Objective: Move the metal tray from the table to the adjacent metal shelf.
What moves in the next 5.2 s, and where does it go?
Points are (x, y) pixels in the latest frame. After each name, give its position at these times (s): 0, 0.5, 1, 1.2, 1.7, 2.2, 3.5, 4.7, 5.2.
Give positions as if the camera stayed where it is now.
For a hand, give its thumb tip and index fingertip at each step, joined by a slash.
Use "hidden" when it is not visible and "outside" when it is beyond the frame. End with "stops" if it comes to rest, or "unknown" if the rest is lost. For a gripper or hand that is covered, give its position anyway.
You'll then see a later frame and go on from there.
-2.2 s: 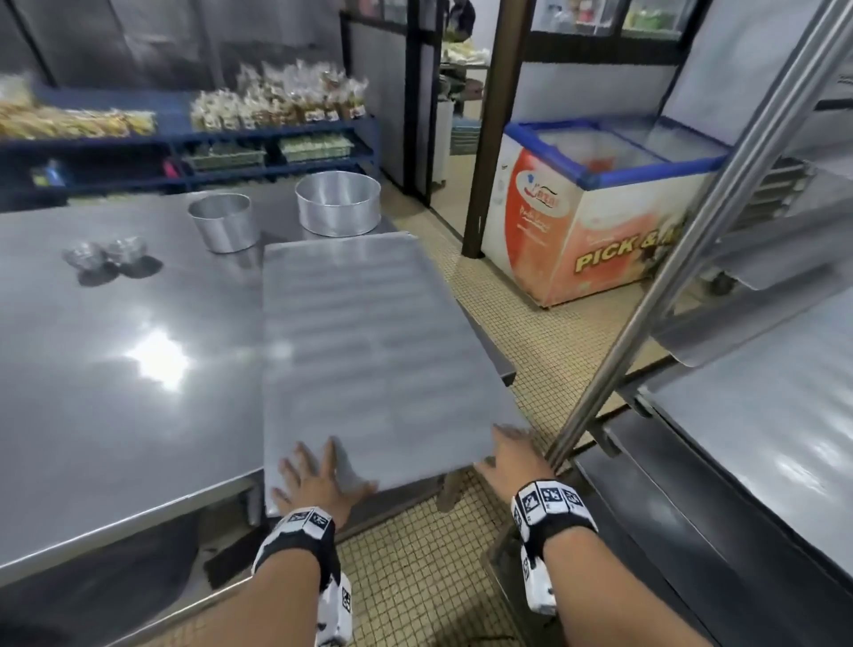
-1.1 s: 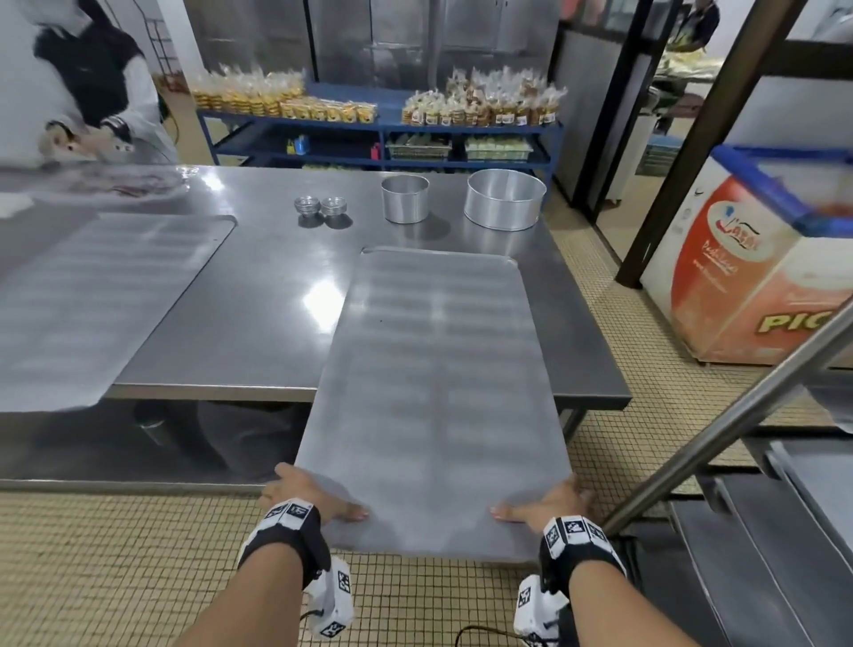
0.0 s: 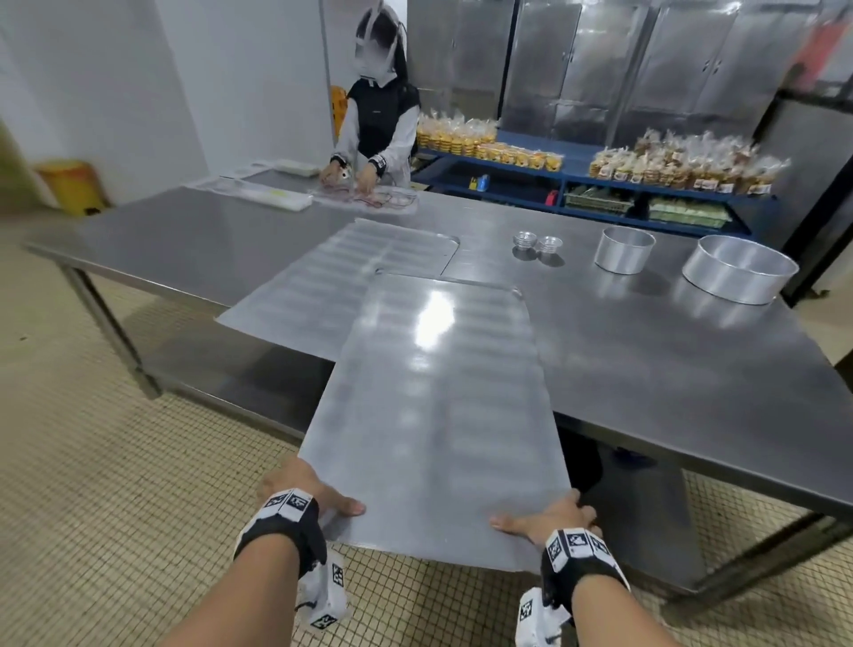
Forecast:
large flat metal tray: (439, 404) (374, 372) (337, 327) (333, 312) (322, 285) (319, 272) (308, 309) (318, 332) (318, 318)
left hand: (373, 508)/(312, 484) (309, 470)/(255, 460) (271, 399)/(236, 393) (267, 376)/(232, 377) (254, 335)/(223, 326) (255, 315)/(230, 315) (233, 372)/(201, 354) (264, 321)/(243, 332) (270, 306)/(252, 314)
right hand: (489, 524)/(571, 499) (420, 466)/(497, 441) (368, 403)/(441, 391) (354, 382)/(428, 375) (326, 347)/(402, 349) (314, 332)/(384, 337) (309, 387)/(384, 391) (361, 343)/(400, 379) (358, 328)/(395, 366)

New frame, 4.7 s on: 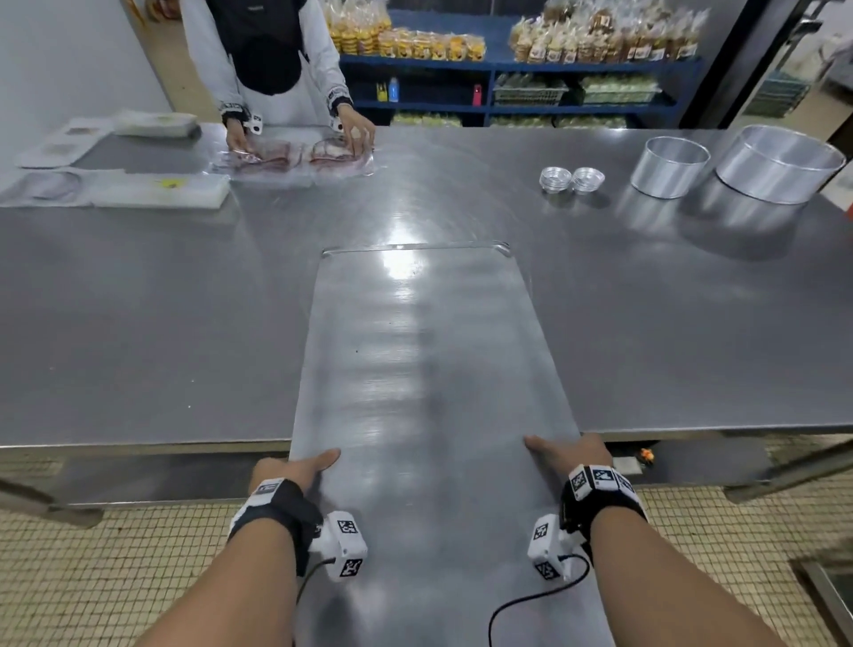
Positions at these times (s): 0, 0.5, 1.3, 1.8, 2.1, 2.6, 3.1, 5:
large flat metal tray: (433, 434) (440, 422) (676, 442) outside outside outside outside outside
left hand: (346, 454)/(315, 482) (351, 431)/(317, 450) (570, 368)/(520, 364) outside/(822, 445) outside outside outside outside
right hand: (516, 434)/(564, 450) (526, 425)/(585, 454) (843, 550)/outside outside unknown

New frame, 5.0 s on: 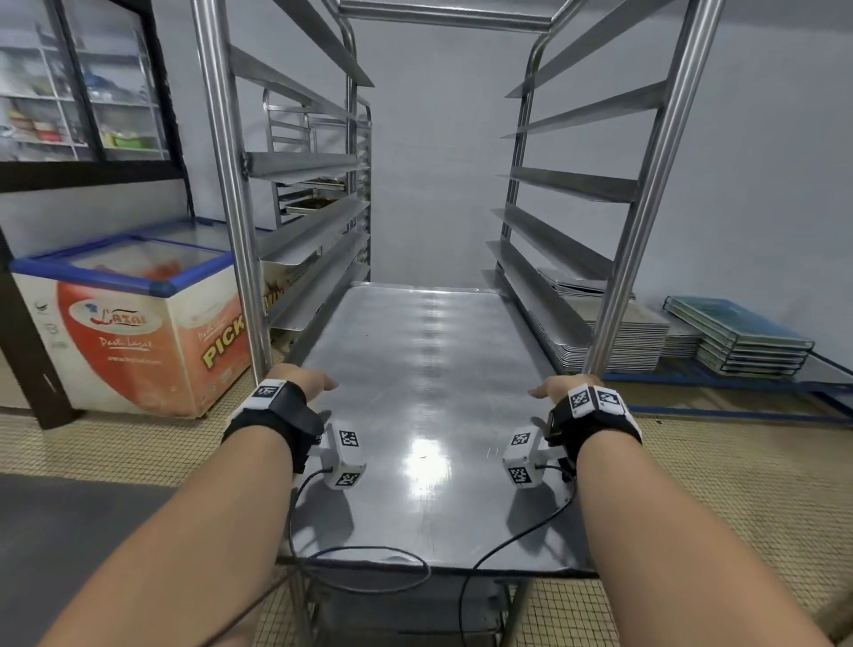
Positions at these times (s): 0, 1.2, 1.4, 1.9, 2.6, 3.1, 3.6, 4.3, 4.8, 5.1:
large flat metal tray: (432, 390) (415, 389) (423, 371) (428, 338) (432, 313) (435, 286) stops
tall steel tray rack trolley: (437, 313) (437, 313) (437, 313) (437, 313) (437, 313) (437, 313) (424, 267) (425, 236) (442, 223) (441, 218)
left hand: (338, 388)/(307, 387) (359, 532)/(394, 466) (366, 502)/(397, 440) (375, 434)/(402, 390) (383, 390)/(405, 359) (373, 341)/(362, 319) (265, 269)/(250, 276) (291, 252)/(281, 257) (322, 238)/(309, 242) (329, 229)/(318, 235)
right hand: (528, 401)/(552, 405) (508, 531)/(483, 472) (502, 500)/(480, 450) (489, 436)/(475, 414) (485, 389)/(471, 377) (480, 367)/(494, 366) (596, 304)/(615, 311) (584, 288)/(593, 291) (565, 265)/(576, 268) (549, 257)/(557, 261)

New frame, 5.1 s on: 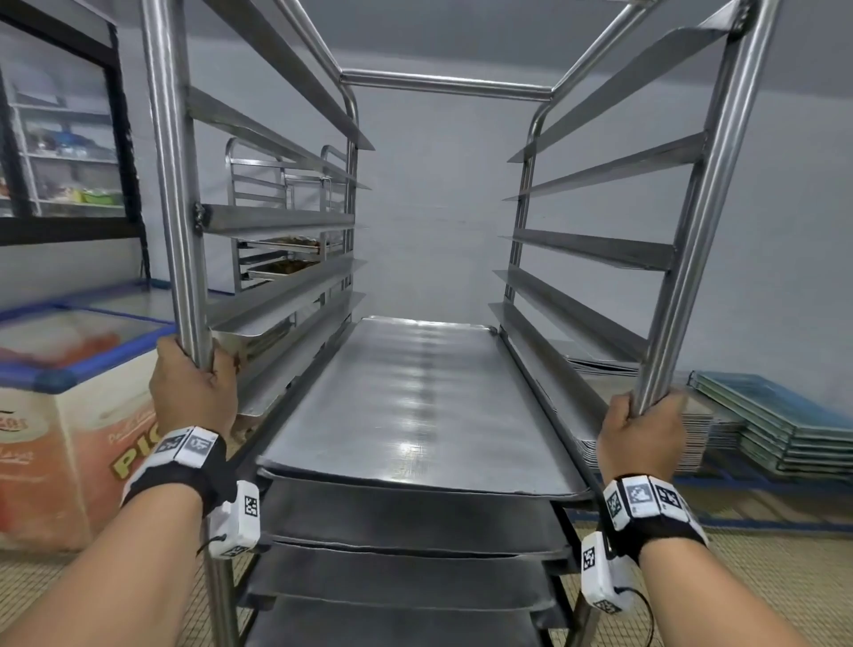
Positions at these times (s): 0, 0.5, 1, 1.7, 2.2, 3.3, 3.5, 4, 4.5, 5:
tall steel tray rack trolley: (426, 360) (422, 340) (422, 330) (430, 310) (427, 300) (403, 280) (398, 279) (397, 281) (400, 276) (403, 272)
left hand: (214, 344)/(194, 353) (249, 308)/(235, 318) (279, 295)/(266, 300) (329, 279)/(316, 281) (342, 279)/(334, 277) (328, 259)/(321, 258) (324, 258)/(318, 257) (318, 256)/(311, 255) (325, 254)/(320, 253) (337, 250)/(332, 250)
right hand: (634, 396)/(649, 402) (571, 356)/(584, 361) (550, 334)/(561, 337) (527, 305)/(535, 307) (515, 295)/(522, 296) (464, 274)/(467, 276) (457, 273)/(460, 275) (448, 271)/(451, 273) (445, 268)/(448, 268) (445, 263)/(449, 265)

